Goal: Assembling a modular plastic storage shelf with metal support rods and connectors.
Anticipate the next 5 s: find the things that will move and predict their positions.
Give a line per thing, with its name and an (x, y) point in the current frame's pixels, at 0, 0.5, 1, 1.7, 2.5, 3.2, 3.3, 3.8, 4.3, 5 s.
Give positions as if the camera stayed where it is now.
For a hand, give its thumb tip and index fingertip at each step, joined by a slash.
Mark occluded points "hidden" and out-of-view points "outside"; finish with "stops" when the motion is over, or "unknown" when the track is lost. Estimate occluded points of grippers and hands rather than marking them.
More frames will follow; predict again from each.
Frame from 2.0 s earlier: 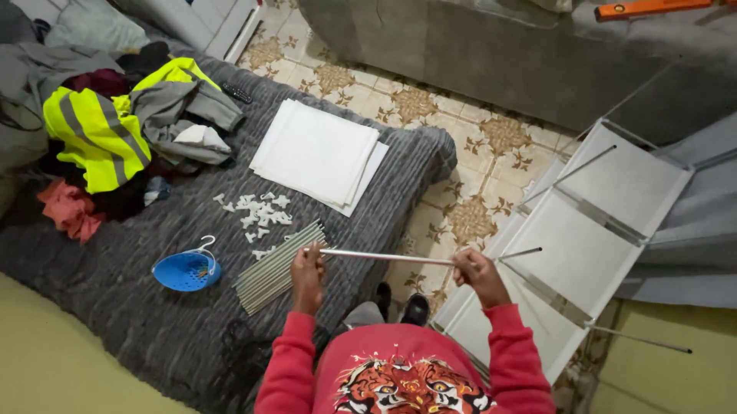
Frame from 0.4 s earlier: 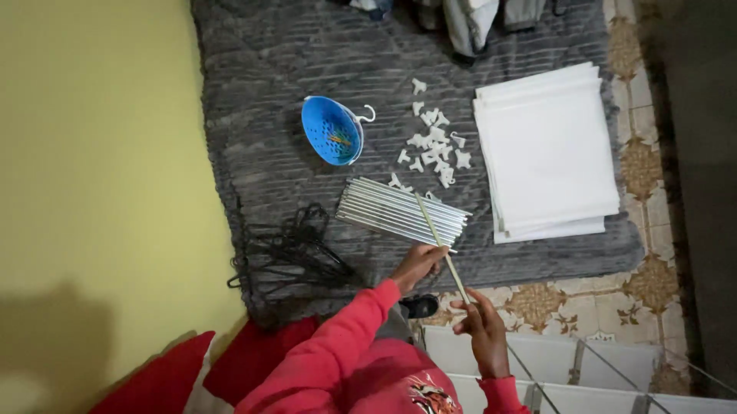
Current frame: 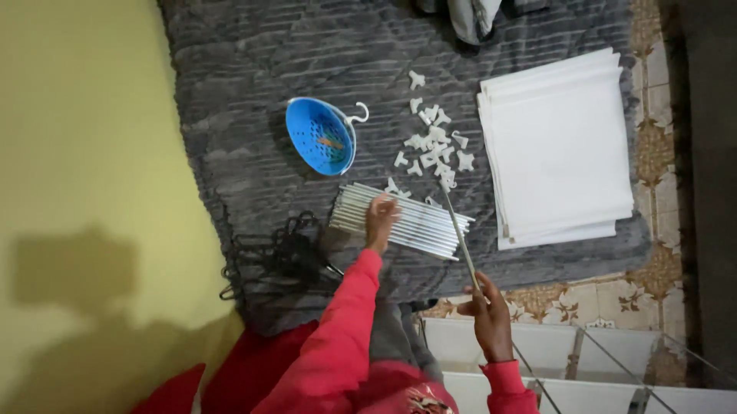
silver metal rod: (463, 244) (458, 231) (447, 230) (461, 238) (530, 340) outside outside outside outside outside
white plastic connector: (391, 185) (394, 185) hidden hidden (494, 364) outside outside outside outside outside
left hand: (396, 202)/(390, 195) (397, 189)/(390, 179) (422, 175)/(416, 157) (422, 201)/(415, 204) (492, 359)/(477, 350) outside/(502, 412) outside outside outside outside
right hand: (476, 293)/(478, 273) (467, 263)/(472, 251) (462, 271)/(463, 258) (473, 290)/(473, 277) (537, 407)/(530, 382) outside outside outside outside outside

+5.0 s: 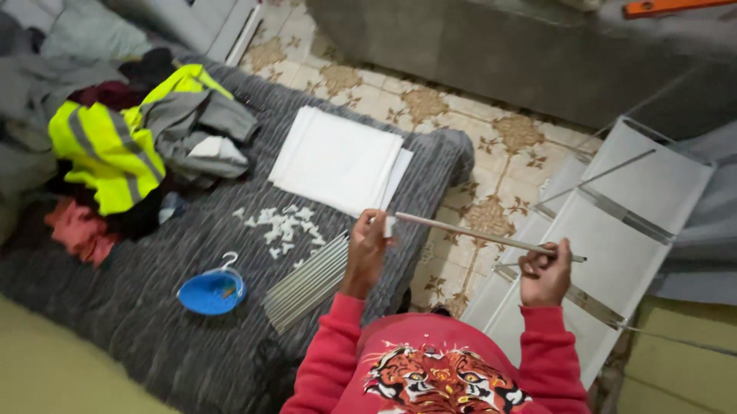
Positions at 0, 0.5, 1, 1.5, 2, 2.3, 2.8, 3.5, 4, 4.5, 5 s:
silver metal rod: (486, 237) (486, 233) (484, 233) (483, 239) (483, 240) (484, 243) (481, 242) (486, 241) (525, 241) stops
white plastic connector: (388, 225) (383, 221) (390, 224) (378, 226) (386, 226) (384, 226) (383, 229) (379, 224) (406, 232) (415, 234) (420, 244)
left hand: (382, 215)/(388, 218) (387, 221)/(387, 218) (388, 225)/(390, 215) (384, 226)/(381, 221) (388, 221)/(389, 219) (397, 224)/(395, 218) (374, 215)/(386, 228) (395, 225)/(391, 215) (422, 231)/(422, 226) (428, 240)/(430, 214) (435, 251)/(428, 239)
right hand: (569, 242)/(550, 253) (567, 236)/(552, 247) (563, 236)/(549, 247) (562, 238)/(549, 250) (561, 238)/(548, 249) (566, 239)/(550, 252) (564, 239)/(549, 249) (567, 239)/(551, 249) (518, 231)/(505, 238) (529, 231)/(514, 241) (527, 233)/(515, 244)

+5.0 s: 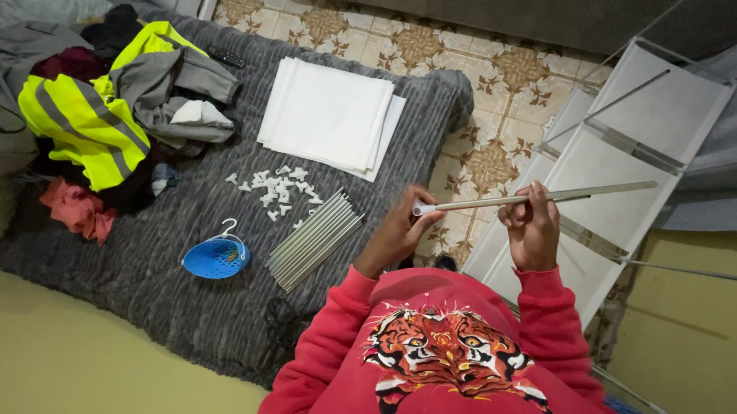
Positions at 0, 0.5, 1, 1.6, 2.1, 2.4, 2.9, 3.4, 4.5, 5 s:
silver metal rod: (541, 197) (552, 196) (558, 194) (528, 198) (526, 192) (512, 211) (580, 258) (587, 250) (513, 215) (463, 205)
white plastic connector: (421, 208) (422, 208) (425, 208) (429, 204) (408, 201) (391, 212) (457, 233) (504, 236) (407, 207) (352, 200)
left hand: (438, 215)/(430, 202) (438, 212)/(429, 202) (441, 212)/(433, 203) (446, 210)/(434, 200) (428, 202)/(420, 206) (415, 207)/(401, 218) (485, 232)/(490, 233) (521, 233)/(526, 228) (408, 181)/(420, 191) (343, 187)/(348, 184)
right hand: (539, 187)/(526, 199) (543, 186)/(529, 201) (543, 184)/(530, 197) (524, 189)/(505, 204) (549, 182)/(523, 188) (611, 192)/(589, 188) (725, 277)/(714, 266) (727, 259)/(705, 269) (669, 210)/(637, 222) (509, 203)/(495, 203)

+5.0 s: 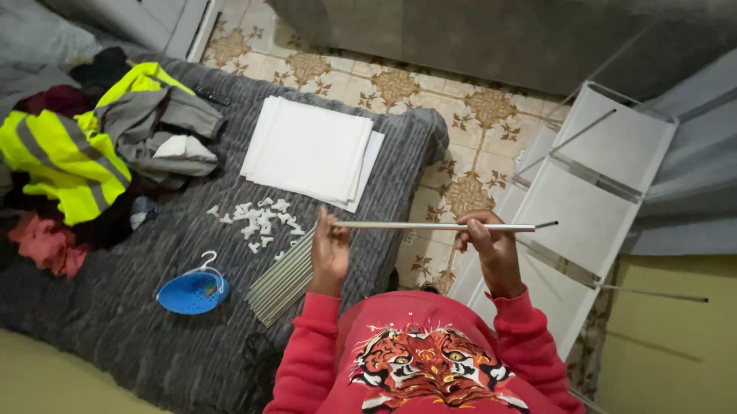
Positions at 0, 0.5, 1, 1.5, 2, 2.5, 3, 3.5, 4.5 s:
silver metal rod: (434, 227) (415, 220) (397, 226) (408, 251) (435, 229) (388, 238) (342, 201) (336, 202) (439, 183)
white plastic connector: (332, 224) (334, 187) (411, 144) (476, 174) (524, 214) (458, 218) (400, 194) (390, 194) (556, 148)
white plastic connector: (297, 231) (297, 231) (297, 231) (297, 231) (297, 231) (297, 231) (297, 231) (293, 222) (340, 197)
left hand: (322, 211)/(327, 209) (404, 215)/(422, 218) (394, 215)/(402, 230) (407, 244)/(399, 265) (332, 242)/(368, 240) (305, 257)/(320, 257) (276, 202)/(269, 207) (289, 212)/(281, 217) (349, 181)/(344, 197)
right hand: (472, 222)/(461, 223) (433, 235)/(423, 224) (446, 224)/(443, 213) (443, 216)/(421, 221) (469, 217)/(463, 222) (415, 225)/(407, 228) (361, 195)/(358, 198) (349, 194)/(349, 199) (479, 162)/(468, 170)

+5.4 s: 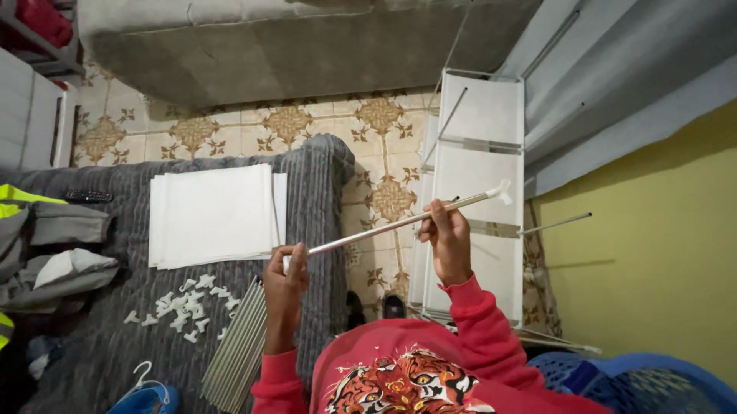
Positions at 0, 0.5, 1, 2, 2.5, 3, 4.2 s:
silver metal rod: (397, 224) (350, 236) (334, 254) (363, 244) (368, 242) (371, 247) (373, 247)
white plastic connector: (501, 192) (450, 199) (433, 211) hidden hidden hidden hidden
white plastic connector: (288, 263) (237, 282) (222, 300) (260, 272) (257, 266) (258, 270) (275, 275)
left hand: (300, 248)/(304, 256) (244, 268)/(252, 278) (220, 293)/(234, 296) (228, 296)/(244, 269) (244, 275)/(232, 256) (241, 270)/(247, 262) (267, 276)/(264, 274)
right hand: (440, 204)/(429, 210) (472, 195)/(443, 187) (440, 217)/(420, 199) (463, 210)/(465, 219) (469, 217)/(469, 223) (468, 222)/(468, 227) (474, 218)/(472, 218)

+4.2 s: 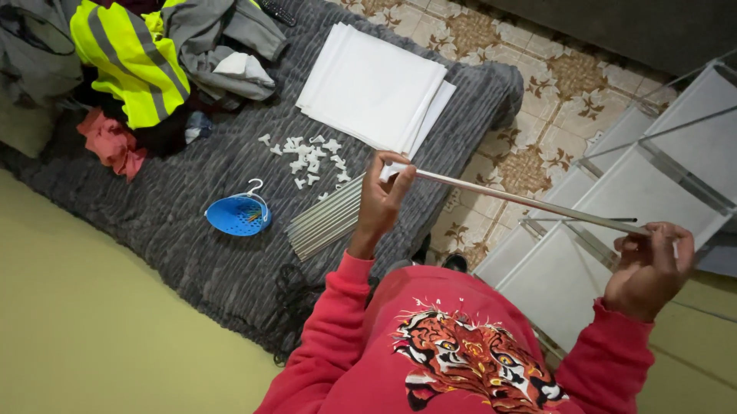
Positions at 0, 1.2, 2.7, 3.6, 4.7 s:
silver metal rod: (525, 201) (524, 209) (502, 236) (524, 244) (498, 191)
white plastic connector: hidden hidden (641, 273) (649, 288) (638, 217)
white plastic connector: (391, 171) (399, 178) (365, 201) (400, 199) (367, 174)
left hand: (410, 169)/(406, 165) (422, 180)/(414, 176) (375, 171)/(393, 167) (414, 172)/(436, 177) (378, 148)/(388, 168)
right hand: (661, 235)/(657, 235) (651, 245)/(651, 251) (662, 245)/(615, 245) (633, 264)/(623, 267) (677, 211)/(620, 197)

